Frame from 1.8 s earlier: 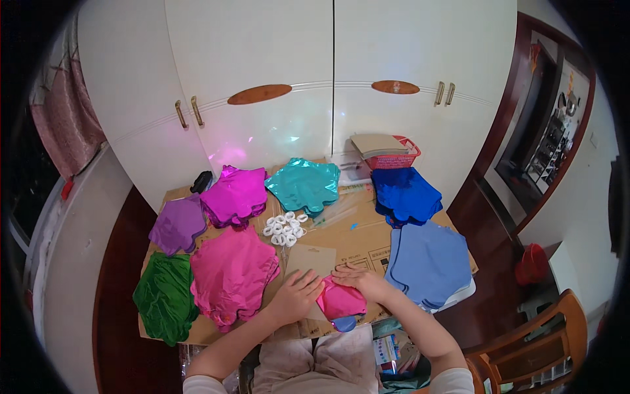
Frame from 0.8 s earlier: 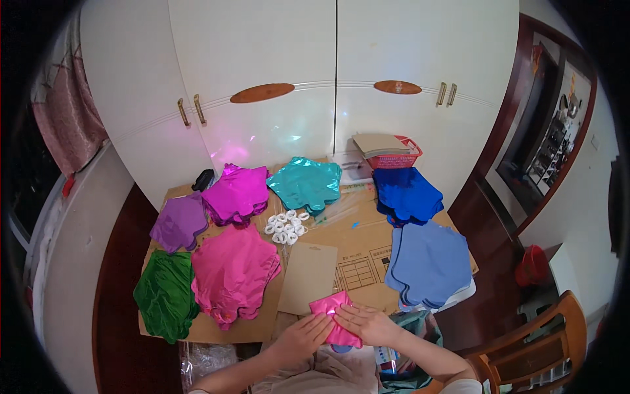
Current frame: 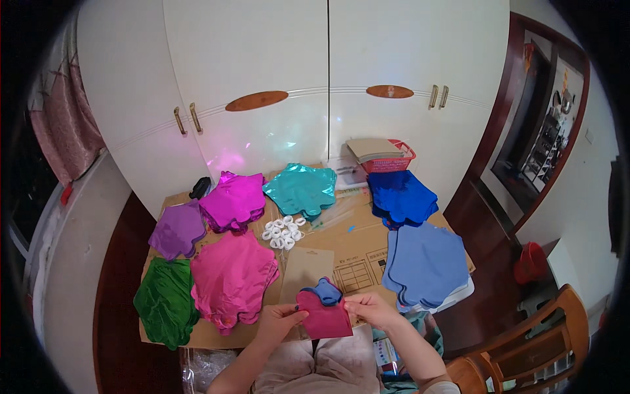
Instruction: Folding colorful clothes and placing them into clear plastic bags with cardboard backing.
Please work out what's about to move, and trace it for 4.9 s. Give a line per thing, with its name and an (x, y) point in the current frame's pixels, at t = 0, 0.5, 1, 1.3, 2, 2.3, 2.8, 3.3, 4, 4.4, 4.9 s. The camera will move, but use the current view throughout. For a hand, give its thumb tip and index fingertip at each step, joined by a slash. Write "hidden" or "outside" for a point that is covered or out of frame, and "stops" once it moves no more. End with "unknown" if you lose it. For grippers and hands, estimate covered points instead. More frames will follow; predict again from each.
folded shiny pink foil piece: (324, 313) (324, 307) (327, 296) (329, 293) (331, 301) (330, 301) (326, 300) (322, 303) (343, 324) (330, 290) (325, 290)
cardboard backing card with blue label: (306, 278) (306, 278) (306, 278) (306, 278) (306, 278) (306, 278) (306, 278) (306, 278) (310, 285) (311, 289) (314, 284)
left hand: (305, 313)/(307, 308) (307, 306)/(305, 304) (313, 290)/(311, 287) (314, 286)/(310, 281) (311, 297)/(311, 295) (309, 301)/(308, 297) (306, 301)/(307, 294) (302, 301)/(307, 291) (296, 322)/(300, 314) (300, 331)/(306, 322) (301, 324)/(304, 309)
right hand: (345, 307)/(334, 303) (341, 297)/(340, 292) (338, 281)/(339, 273) (335, 275)/(337, 273) (334, 279)/(330, 271) (336, 291)/(336, 287) (335, 301)/(327, 289) (331, 305)/(327, 288) (360, 330)/(347, 319) (344, 298)/(337, 286) (338, 294)/(331, 284)

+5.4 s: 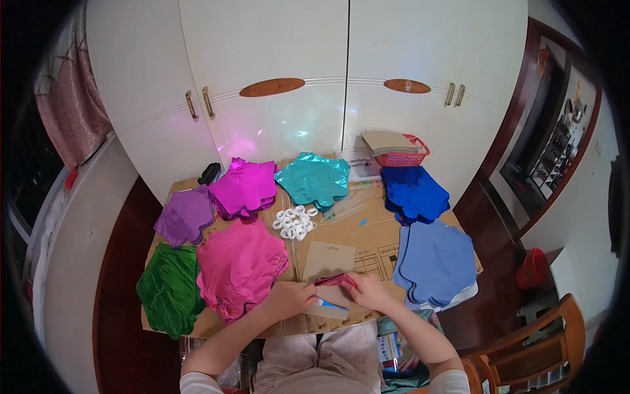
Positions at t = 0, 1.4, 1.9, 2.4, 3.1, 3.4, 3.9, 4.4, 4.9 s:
left hand: (316, 299)/(311, 294) (326, 335)/(329, 303) (327, 335)/(331, 306) (331, 336)/(333, 306) (330, 330)/(336, 304) (323, 307)/(333, 296) stops
right hand: (344, 284)/(343, 279) (341, 272)/(336, 260) (328, 279)/(325, 266) (335, 275)/(320, 261) (334, 282)/(325, 261) (321, 241)/(313, 230) (339, 253)/(338, 246) (335, 258)/(332, 248) (334, 267)/(335, 271)

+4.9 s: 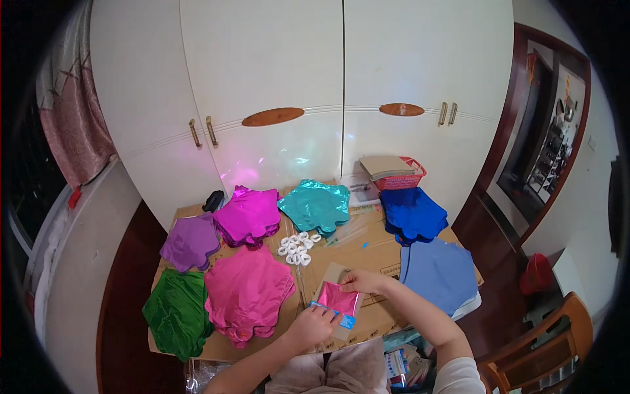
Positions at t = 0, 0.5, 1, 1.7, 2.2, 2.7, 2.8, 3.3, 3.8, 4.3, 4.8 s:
folded shiny pink foil piece: (338, 299) (339, 301) (341, 301) (339, 301) (341, 308) (340, 304) (340, 301) (339, 291) (348, 308) (344, 308) (346, 303)
cardboard backing card with blue label: (339, 295) (340, 296) (342, 295) (339, 294) (342, 300) (341, 296) (341, 295) (341, 287) (349, 302) stops
clear plastic bag: hidden hidden hidden hidden (354, 193) (356, 185) (356, 189) (377, 243) (369, 253) (370, 253) (374, 255)
left hand: (329, 326)/(339, 315) (330, 327)/(339, 315) (328, 324)/(335, 315) (334, 329)/(337, 321) (338, 335)/(339, 324) (339, 329)/(340, 322) (337, 328)/(339, 322) (335, 316)/(340, 309) (342, 332)/(346, 327) (337, 332)/(340, 326) (338, 325)/(342, 320)
right hand: (339, 289)/(340, 293) (337, 290)/(345, 289) (340, 294)/(330, 283) (352, 249)/(346, 235) (362, 204)/(364, 203) (370, 190)/(369, 186) (373, 203)/(370, 198) (375, 266)/(378, 266) (357, 276)/(359, 274) (354, 275)/(356, 274) (351, 273)/(353, 271)

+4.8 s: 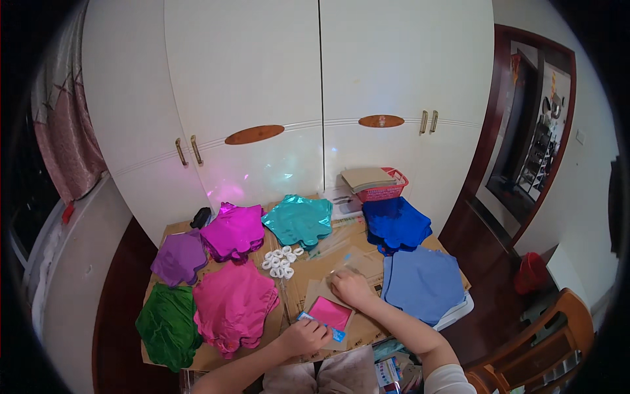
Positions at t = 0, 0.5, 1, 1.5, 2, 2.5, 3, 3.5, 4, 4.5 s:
folded shiny pink foil piece: (330, 313) (330, 309) (333, 306) (330, 304) (329, 309) (329, 309) (329, 309) (329, 306) (323, 296) (322, 290)
cardboard backing card with blue label: (331, 308) (331, 305) (334, 301) (331, 298) (330, 303) (330, 303) (330, 304) (330, 301) (325, 291) (324, 284)
clear plastic bag: (356, 266) (346, 268) (345, 269) (338, 270) (339, 270) (341, 272) (342, 273) (341, 267) (334, 264) (329, 259)
left hand: (323, 335)/(326, 330) (324, 330)/(328, 326) (329, 326)/(333, 321) (330, 325)/(333, 321) (328, 333)/(331, 325) (327, 334)/(330, 326) (327, 335)/(330, 328) (327, 329)/(330, 323) (325, 320)/(324, 319) (322, 312)/(323, 313)
right hand: (334, 284)/(337, 282) (336, 292)/(337, 290) (349, 293)/(349, 289) (349, 298)/(347, 291) (350, 303)/(348, 298) (346, 297)/(347, 294) (340, 296)/(339, 290) (328, 296)/(327, 292) (339, 291)/(340, 288) (354, 278)/(358, 264)

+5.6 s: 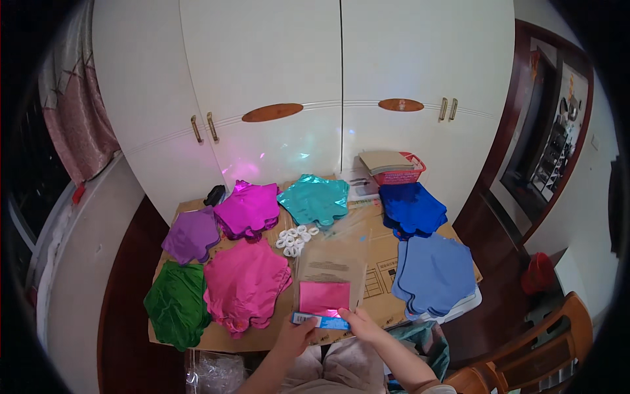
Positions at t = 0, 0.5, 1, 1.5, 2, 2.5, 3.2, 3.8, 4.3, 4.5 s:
folded shiny pink foil piece: (324, 297) (321, 302) (317, 302) (305, 299) (297, 317) (316, 307) (317, 295) stops
cardboard backing card with blue label: (326, 289) (323, 292) (322, 291) (306, 288) (287, 306) (316, 296) (315, 285) stops
clear plastic bag: (330, 264) (328, 271) (327, 270) (306, 270) (272, 287) (314, 283) (314, 270) stops
left hand: (314, 317)/(311, 312) (311, 316)/(308, 317) (305, 315)/(301, 313) (295, 312)/(293, 307) (283, 328)/(301, 316) (307, 323)/(301, 312) (304, 312)/(305, 310) stops
right hand: (338, 311)/(331, 310) (341, 283)/(336, 277) (336, 288)/(330, 285) (328, 328)/(330, 308) (332, 350)/(322, 346) (333, 323)/(331, 318) (333, 313)/(332, 309) (336, 307)/(337, 302) (335, 308)/(335, 304) (334, 311)/(337, 309)

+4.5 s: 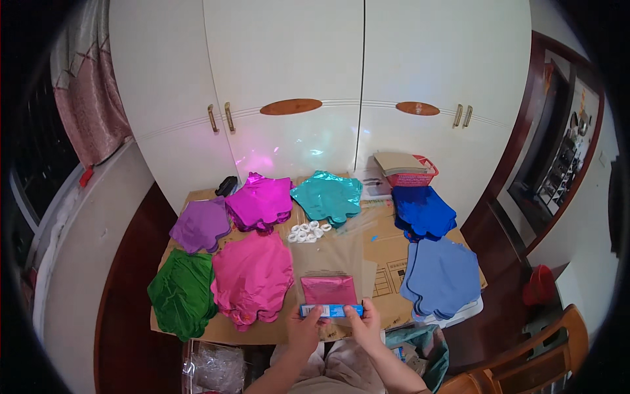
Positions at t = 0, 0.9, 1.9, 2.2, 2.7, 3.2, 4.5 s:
folded shiny pink foil piece: (329, 291) (330, 286) (340, 283) (340, 280) (329, 278) (321, 291) (320, 322)
cardboard backing card with blue label: (328, 279) (331, 275) (340, 271) (341, 271) (330, 267) (325, 282) (331, 317)
clear plastic bag: (327, 264) (333, 265) (342, 263) (343, 264) (331, 263) (327, 279) (336, 315)
left hand: (318, 307)/(316, 305) (309, 297)/(300, 292) (320, 302)/(322, 296) (320, 302)/(321, 297) (310, 302)/(309, 299) (314, 311)/(313, 303) (304, 329)/(306, 320)
right hand: (344, 308)/(347, 306) (342, 306)/(347, 309) (355, 296)/(364, 293) (338, 309)/(330, 300) (344, 305)/(345, 298) (343, 315)/(346, 304) (364, 311)/(369, 307)

